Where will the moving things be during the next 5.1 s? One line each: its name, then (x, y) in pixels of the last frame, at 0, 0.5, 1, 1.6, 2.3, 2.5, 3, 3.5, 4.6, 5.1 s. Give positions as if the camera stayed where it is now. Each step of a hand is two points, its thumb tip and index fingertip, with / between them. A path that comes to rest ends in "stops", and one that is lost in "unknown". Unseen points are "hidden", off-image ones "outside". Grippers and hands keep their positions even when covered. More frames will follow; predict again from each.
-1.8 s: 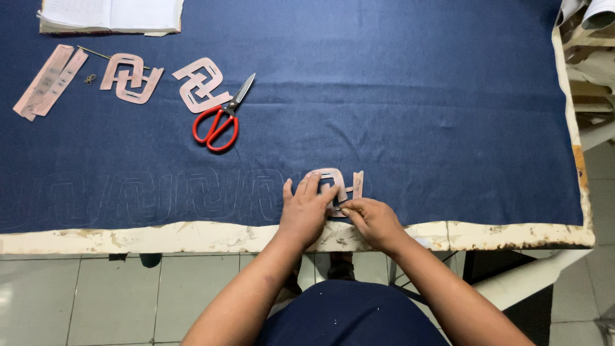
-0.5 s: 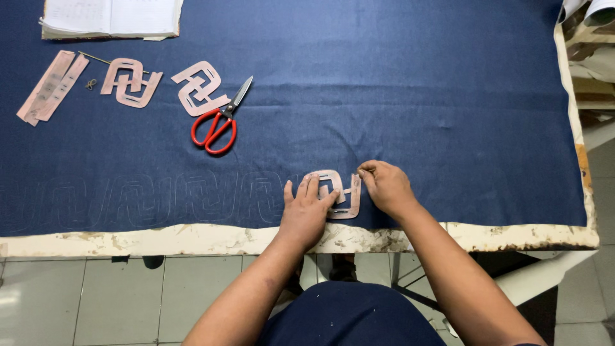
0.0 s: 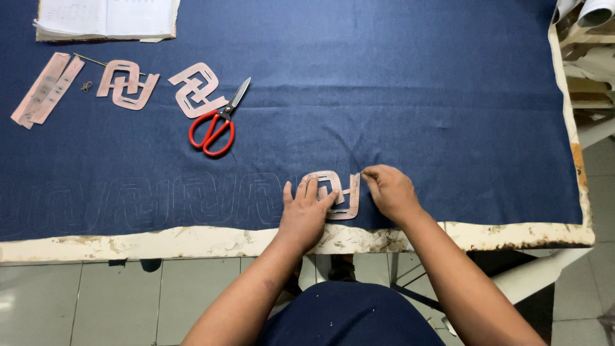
pink interlocking pattern stencil: (332, 195) (332, 194) (332, 194) (333, 192) (333, 195) (332, 194) (331, 195) (330, 197) (397, 182) (382, 195)
small thin marking pen: (363, 173) (360, 208) (354, 216) (324, 203) (348, 212) (335, 214) (336, 176) (317, 178) (435, 178) (418, 203)
left hand: (321, 207)/(335, 190) (324, 207)/(332, 192) (310, 205)/(324, 199) (309, 205)/(316, 189) (323, 213)/(319, 204) (323, 212)/(319, 205) (326, 213)/(321, 204) (321, 216)/(323, 199) (319, 210)/(315, 186) (355, 220)/(353, 197)
right hand: (364, 176)/(364, 172) (361, 213)/(361, 210) (356, 220)/(356, 215) (327, 208)/(325, 204) (354, 214)/(351, 210) (341, 218)/(339, 213) (341, 177)/(338, 174) (322, 181)/(319, 175) (423, 180)/(424, 177) (407, 201)/(413, 215)

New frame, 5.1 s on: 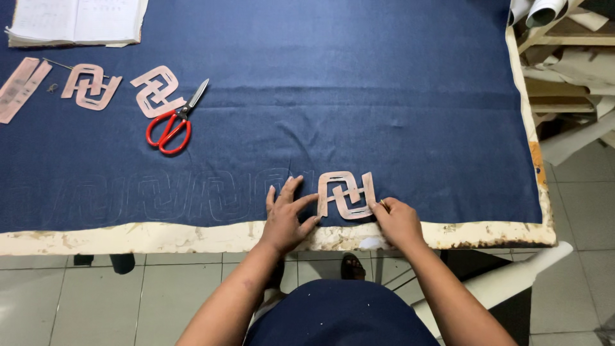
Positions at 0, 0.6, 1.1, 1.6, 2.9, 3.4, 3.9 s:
small thin marking pen: (383, 204) (384, 199) (385, 201) (383, 202) (315, 202) (319, 191) (327, 171)
left hand: (317, 220)/(316, 197) (315, 217)/(316, 194) (316, 216)/(316, 200) (316, 217)/(317, 199) (346, 241)/(351, 226) (346, 239)/(345, 226) (343, 219)/(341, 201)
right hand: (372, 202)/(379, 216) (375, 207)/(374, 189) (375, 211)/(374, 192) (374, 210)/(374, 191) (315, 201)/(316, 201) (318, 192)/(322, 193) (327, 170)/(328, 170)

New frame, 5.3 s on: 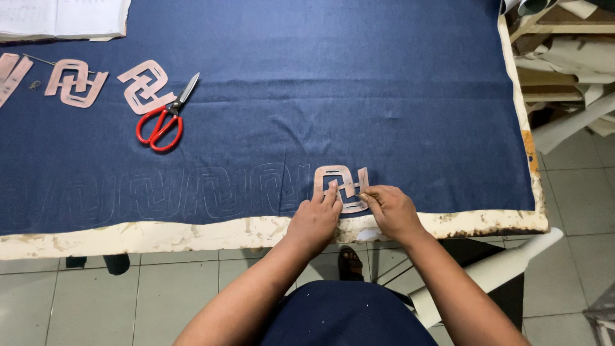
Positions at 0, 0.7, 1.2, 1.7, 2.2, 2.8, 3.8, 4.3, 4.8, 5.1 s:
small thin marking pen: (361, 195) (349, 185) (350, 174) (338, 171) (332, 192) (333, 209) (330, 211) (337, 185) (337, 180) (344, 177)
left hand: (332, 216)/(335, 202) (312, 206)/(330, 203) (315, 199)/(314, 201) (316, 198)/(315, 203) (314, 199)/(314, 204) (316, 204)/(314, 203) (316, 201)/(315, 202) (315, 202)/(320, 194) (314, 206)/(336, 193) (325, 203)/(334, 191)
right hand: (363, 196)/(364, 192) (350, 188)/(352, 184) (350, 176)/(352, 174) (340, 173)/(341, 168) (335, 193)/(334, 190) (335, 213)/(334, 209) (332, 213)/(332, 209) (338, 188)/(340, 184) (339, 182)/(339, 178) (346, 179)/(347, 176)

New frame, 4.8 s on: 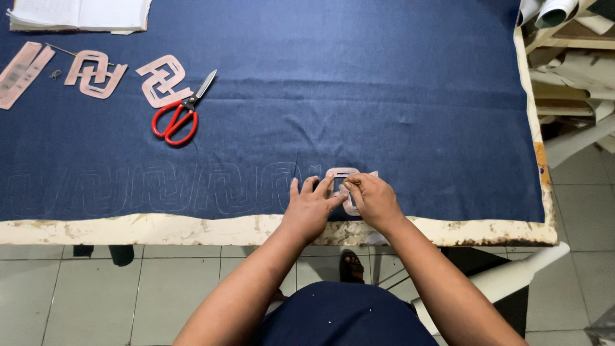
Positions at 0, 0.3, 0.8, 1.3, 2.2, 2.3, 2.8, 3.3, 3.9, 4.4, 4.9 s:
small thin marking pen: (346, 183) (353, 180) (355, 193) (375, 193) (374, 171) (376, 170) (381, 184) (380, 212) (354, 216) (343, 193) (368, 209)
left hand: (322, 207)/(344, 196) (333, 205)/(343, 194) (343, 209)/(341, 200) (344, 204)/(357, 190) (343, 204)/(355, 190) (343, 204)/(355, 190) (344, 205)/(356, 190) (344, 205)/(355, 189) (331, 202)/(341, 182) (332, 203)/(334, 188) (340, 205)/(338, 194)
right hand: (348, 184)/(348, 181) (355, 182)/(356, 179) (359, 195)/(358, 191) (375, 195)/(378, 192) (375, 171)/(374, 170) (378, 170)/(377, 169) (381, 186)/(382, 183) (378, 214)/(380, 210) (356, 218)/(355, 214) (346, 198)/(345, 194) (372, 212)/(369, 209)

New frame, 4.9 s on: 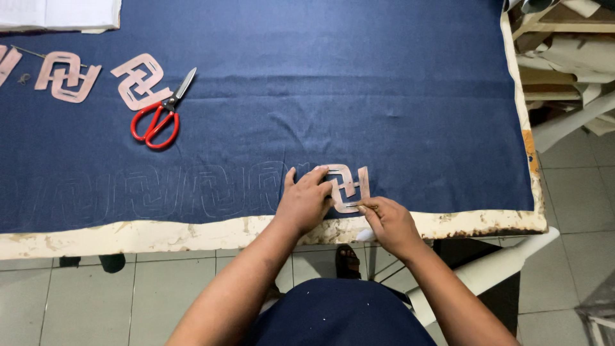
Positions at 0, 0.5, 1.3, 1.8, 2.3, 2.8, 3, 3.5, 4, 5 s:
pink interlocking pattern stencil: (342, 188) (342, 188) (337, 188) (335, 191) (398, 178) (388, 188) stops
small thin marking pen: (359, 205) (371, 203) (337, 170) (327, 168) (439, 178) (425, 193) (425, 195) stops
left hand: (331, 201)/(329, 191) (333, 204)/(332, 188) (331, 207)/(328, 194) (329, 210)/(322, 180) (327, 206)/(326, 182) (362, 212)/(360, 195) (360, 210)/(359, 195) (356, 207)/(360, 195) (356, 208)/(360, 194) (356, 198)/(362, 187)
right hand: (363, 208)/(361, 204) (368, 204)/(368, 202) (338, 171)/(337, 169) (324, 178)/(326, 165) (426, 180)/(425, 177) (410, 198)/(413, 195) (411, 198)/(412, 194) (416, 196)/(415, 186) (417, 197)/(416, 187) (413, 201)/(413, 188)

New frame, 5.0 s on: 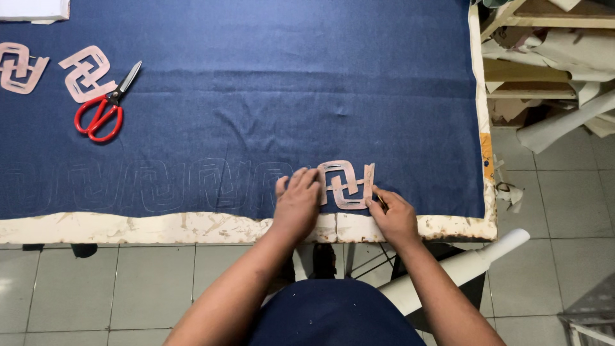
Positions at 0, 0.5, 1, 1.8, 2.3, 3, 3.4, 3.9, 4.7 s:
small thin marking pen: (381, 200) (345, 167) (319, 198) (338, 159) (365, 181) (368, 194) (358, 195) (359, 195) (357, 183)
left hand: (311, 196)/(318, 185) (346, 212)/(341, 187) (350, 235)/(358, 215) (343, 205)/(341, 180) (339, 211)/(340, 200) (326, 207)/(337, 188) (317, 202)/(337, 188) (319, 200)/(335, 192) (314, 197)/(321, 184)
right hand: (369, 201)/(373, 188) (349, 171)/(348, 171) (318, 196)/(322, 197) (339, 158)/(339, 157) (366, 181)/(366, 178) (369, 195)/(368, 192) (360, 198)/(360, 193) (362, 198)/(361, 196) (358, 183)/(359, 181)

